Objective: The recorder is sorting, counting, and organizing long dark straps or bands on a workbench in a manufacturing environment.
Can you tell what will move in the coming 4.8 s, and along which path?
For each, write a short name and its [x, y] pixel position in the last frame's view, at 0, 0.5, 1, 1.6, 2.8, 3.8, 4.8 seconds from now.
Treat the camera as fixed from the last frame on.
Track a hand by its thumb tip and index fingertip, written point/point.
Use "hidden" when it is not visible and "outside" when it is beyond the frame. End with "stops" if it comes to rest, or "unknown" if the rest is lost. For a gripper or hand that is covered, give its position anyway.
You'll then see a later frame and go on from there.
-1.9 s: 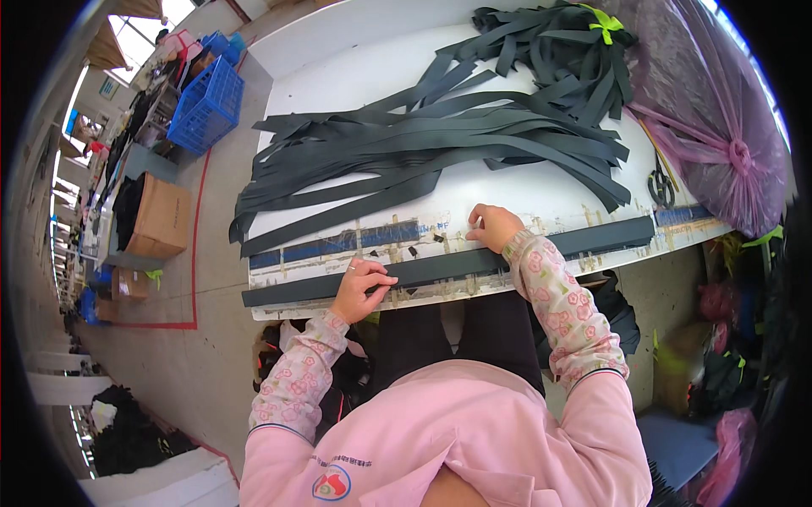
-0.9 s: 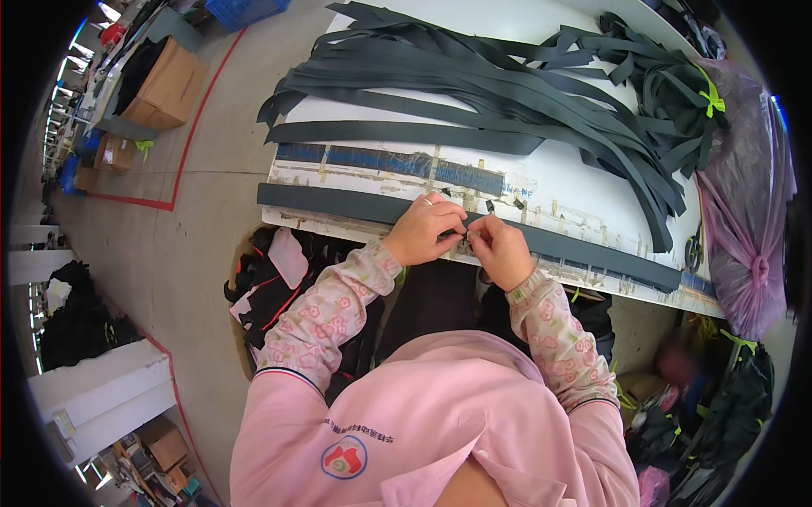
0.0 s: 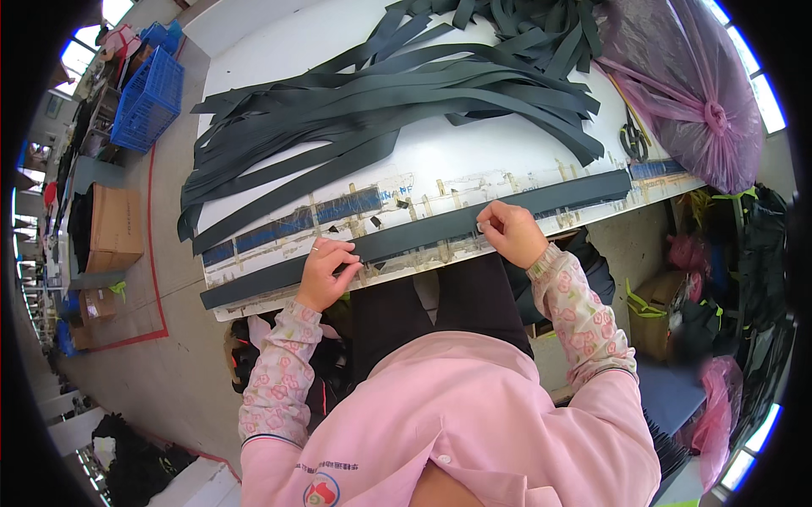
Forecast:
small white chalk piece: [482, 227] [481, 221] [389, 238] [373, 259] [432, 271] [481, 218] [398, 204]
stack of long dark straps: [419, 234] [429, 230] [388, 243] [377, 242] [403, 242] [409, 235] [411, 232]
long dark strap: [419, 234] [419, 234] [377, 162] [385, 163] [369, 164] [370, 162] [351, 165]
long dark strap: hidden hidden [386, 241] [386, 241] [399, 220] [383, 199] [377, 175]
left hand: [358, 267]/[354, 263] [354, 263]/[350, 258] [354, 256]/[353, 248] [363, 258]/[358, 247] [352, 254]/[346, 241] [361, 259]/[354, 248] [345, 254]/[349, 239]
right hand: [485, 229]/[486, 225] [482, 225]/[480, 221] [393, 237]/[391, 228] [379, 256]/[380, 249] [437, 261]/[432, 253] [479, 217]/[479, 215] [399, 222]/[393, 196]

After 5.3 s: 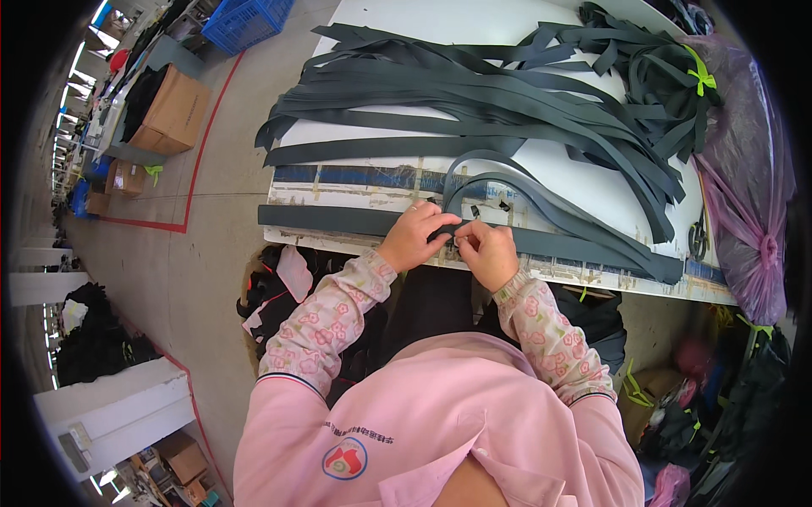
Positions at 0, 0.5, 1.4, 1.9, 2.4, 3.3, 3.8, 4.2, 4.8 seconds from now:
small white chalk piece: [457, 241] [562, 248] [494, 268] [455, 239] [564, 249] [475, 274] [468, 237] [455, 239] [562, 255]
stack of long dark straps: [469, 229] [496, 236] [495, 239] [471, 232] [500, 236] [503, 240] [484, 231] [469, 231] [504, 236]
right hand: [460, 241]/[462, 239] [561, 247]/[561, 245] [500, 268]/[495, 251] [460, 241]/[461, 238] [563, 247]/[563, 246] [484, 266]/[479, 247] [470, 236]/[470, 235] [462, 238]/[462, 238] [567, 255]/[567, 252]

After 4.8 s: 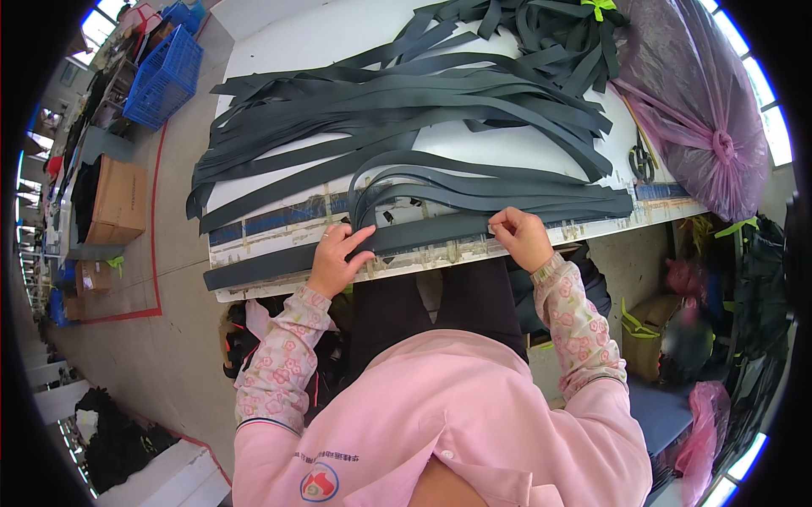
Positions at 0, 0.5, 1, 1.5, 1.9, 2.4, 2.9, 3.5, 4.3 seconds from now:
small white chalk piece: [492, 228] [492, 221] [378, 232] [381, 247] [487, 221] [488, 228] [432, 268] [388, 248] [487, 222]
stack of long dark straps: [425, 231] [426, 231] [415, 232] [388, 235] [414, 233] [423, 232] [421, 228] [396, 236] [413, 233]
right hand: [496, 227]/[497, 224] [491, 223]/[490, 221] [386, 233]/[383, 224] [384, 247]/[384, 244] [487, 219]/[485, 219] [491, 226]/[492, 227] [441, 260]/[431, 243] [391, 244]/[392, 241] [485, 221]/[484, 219]

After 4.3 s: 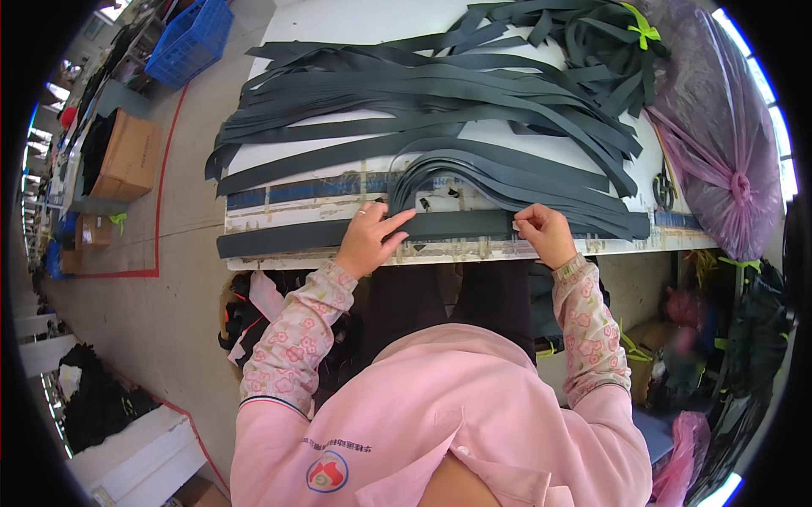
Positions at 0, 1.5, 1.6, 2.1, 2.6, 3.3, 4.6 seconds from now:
small white chalk piece: [518, 224] [426, 228] [417, 234] [426, 236] [522, 231] [471, 253] [438, 232]
stack of long dark straps: [447, 224] [437, 224] [428, 225] [426, 225] [455, 224] [455, 221] [425, 226]
right hand: [517, 223]/[515, 221] [428, 227]/[429, 225] [420, 233]/[422, 230] [433, 233]/[432, 229] [525, 230]/[525, 229] [477, 253]/[469, 239] [440, 230]/[438, 228]

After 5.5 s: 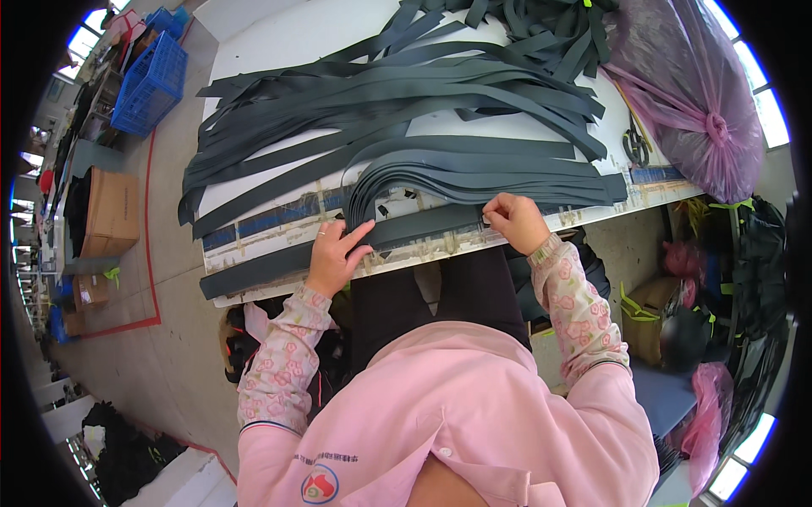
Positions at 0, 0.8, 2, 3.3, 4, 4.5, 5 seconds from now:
small white chalk piece: [487, 218] [387, 233] [486, 220] hidden hidden [381, 245] [387, 248]
stack of long dark straps: [419, 224] [403, 228] [415, 227] [403, 227] [413, 227] [391, 233] [387, 235]
right hand: [489, 215]/[488, 212] [388, 231]/[390, 229] [489, 217]/[491, 215] [426, 269]/[409, 242] [408, 243]/[393, 205] [384, 244]/[386, 241] [392, 242]/[392, 240]

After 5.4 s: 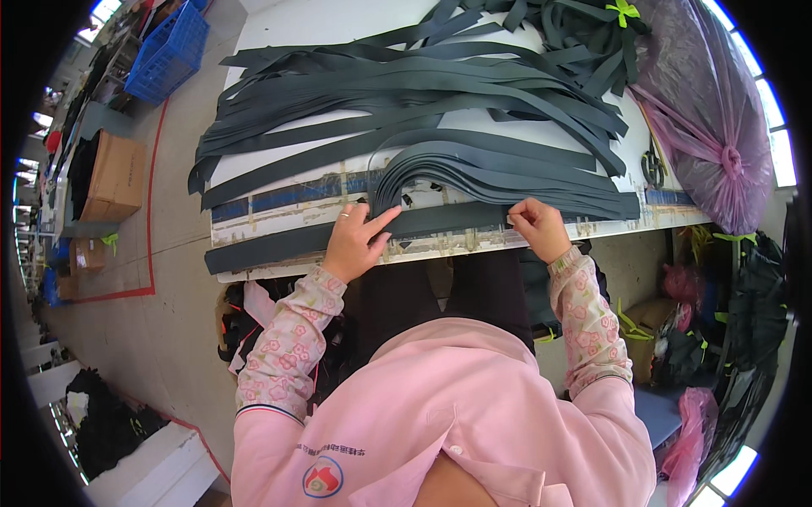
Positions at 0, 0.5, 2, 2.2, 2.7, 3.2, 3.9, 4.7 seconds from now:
small white chalk piece: [511, 218] [505, 224] [398, 237] [460, 222] [510, 220] [505, 223] [457, 226] [398, 231]
stack of long dark straps: [434, 219] [443, 219] [407, 224] [414, 223] [440, 218] [439, 219] [433, 218] [410, 223]
right hand: [514, 217]/[514, 216] [507, 219]/[508, 216] [405, 236]/[406, 232] [462, 222]/[462, 219] [512, 219]/[513, 216] [508, 219]/[508, 217] [420, 216]/[413, 190] [400, 231]/[401, 229]

